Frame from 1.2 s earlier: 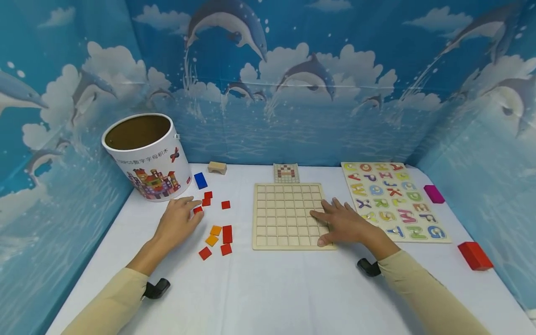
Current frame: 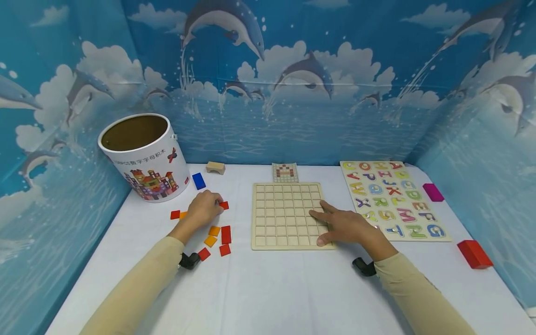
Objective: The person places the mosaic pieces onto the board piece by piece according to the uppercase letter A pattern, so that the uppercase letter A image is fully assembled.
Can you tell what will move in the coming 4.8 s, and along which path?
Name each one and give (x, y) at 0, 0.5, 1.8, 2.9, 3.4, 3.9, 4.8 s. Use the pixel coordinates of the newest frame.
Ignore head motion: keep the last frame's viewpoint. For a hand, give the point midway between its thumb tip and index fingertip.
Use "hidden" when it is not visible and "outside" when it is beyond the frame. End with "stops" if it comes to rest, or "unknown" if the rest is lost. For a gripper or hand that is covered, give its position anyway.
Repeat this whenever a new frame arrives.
red square mosaic tile: (224, 205) (235, 200) (287, 188) stops
red square mosaic tile: (207, 195) (207, 195) (207, 195) hidden (202, 190) (207, 188) (279, 188)
left hand: (232, 207) (244, 199) (291, 185) (216, 194) (217, 195) (221, 187) (290, 190)

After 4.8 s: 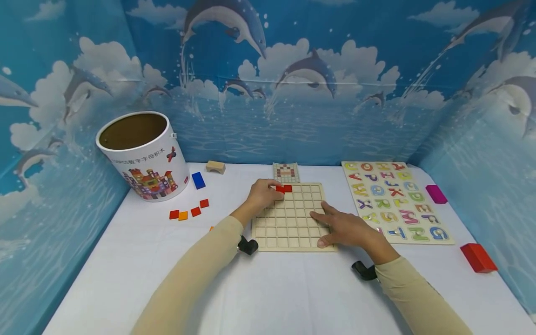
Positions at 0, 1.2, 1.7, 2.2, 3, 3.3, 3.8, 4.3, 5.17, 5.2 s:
red square mosaic tile: (280, 189) (298, 196) stops
red square mosaic tile: (204, 203) (204, 203) (204, 203) (205, 203) (205, 197) (224, 189) (296, 200) (308, 202) stops
left hand: (291, 190) (292, 190) (220, 190) (214, 204) (217, 197) (236, 189) (305, 200) (317, 203) (211, 200) (204, 200)

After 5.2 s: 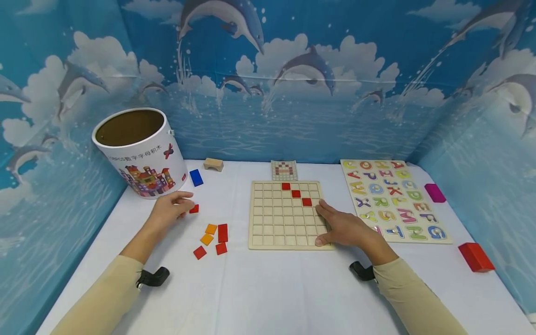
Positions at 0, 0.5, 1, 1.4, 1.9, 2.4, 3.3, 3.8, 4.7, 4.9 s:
red square mosaic tile: (171, 212) (171, 212) (171, 212) (170, 211) (221, 200) (295, 208) (308, 210) stops
left hand: (202, 198) (177, 209) (180, 213) (177, 209) (230, 199) (305, 208) (312, 208) (212, 201) (204, 204) (206, 204)

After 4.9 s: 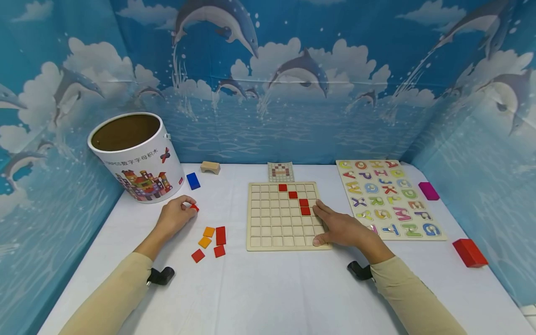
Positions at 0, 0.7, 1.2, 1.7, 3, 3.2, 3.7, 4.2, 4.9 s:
red square mosaic tile: (195, 207) (248, 196) (304, 217) stops
red square mosaic tile: (198, 256) (198, 256) (198, 256) (198, 256) (198, 256) (198, 256) (198, 254) (202, 248) (262, 196)
left hand: (203, 207) (257, 197) (311, 218) (313, 220) (205, 248) (206, 249) (207, 255) (214, 248) (271, 195)

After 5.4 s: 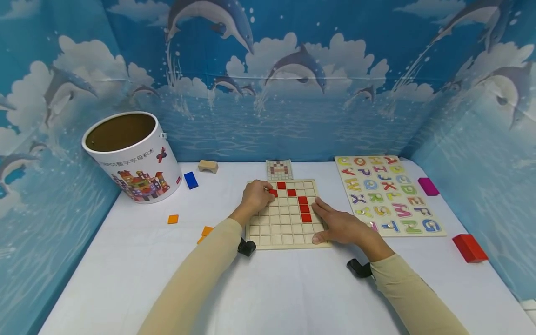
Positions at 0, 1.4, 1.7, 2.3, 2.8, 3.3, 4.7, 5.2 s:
red square mosaic tile: (219, 230) (219, 230) (219, 230) (217, 224) (217, 221) (230, 202) (264, 201) (264, 201)
left hand: (281, 192) (220, 219) (225, 225) (222, 217) (226, 221) (242, 201) (236, 209) (231, 233)

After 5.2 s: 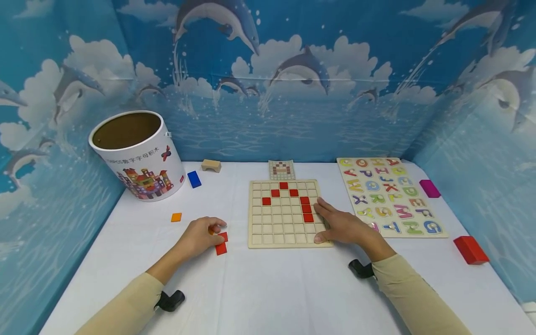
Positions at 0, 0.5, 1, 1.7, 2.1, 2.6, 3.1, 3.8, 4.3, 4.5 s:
red square mosaic tile: (224, 236) (222, 226) (222, 225) (264, 207) stops
left hand: (233, 232) (232, 227) (234, 225) (274, 209) (274, 209) (262, 214) (270, 219) (230, 250) stops

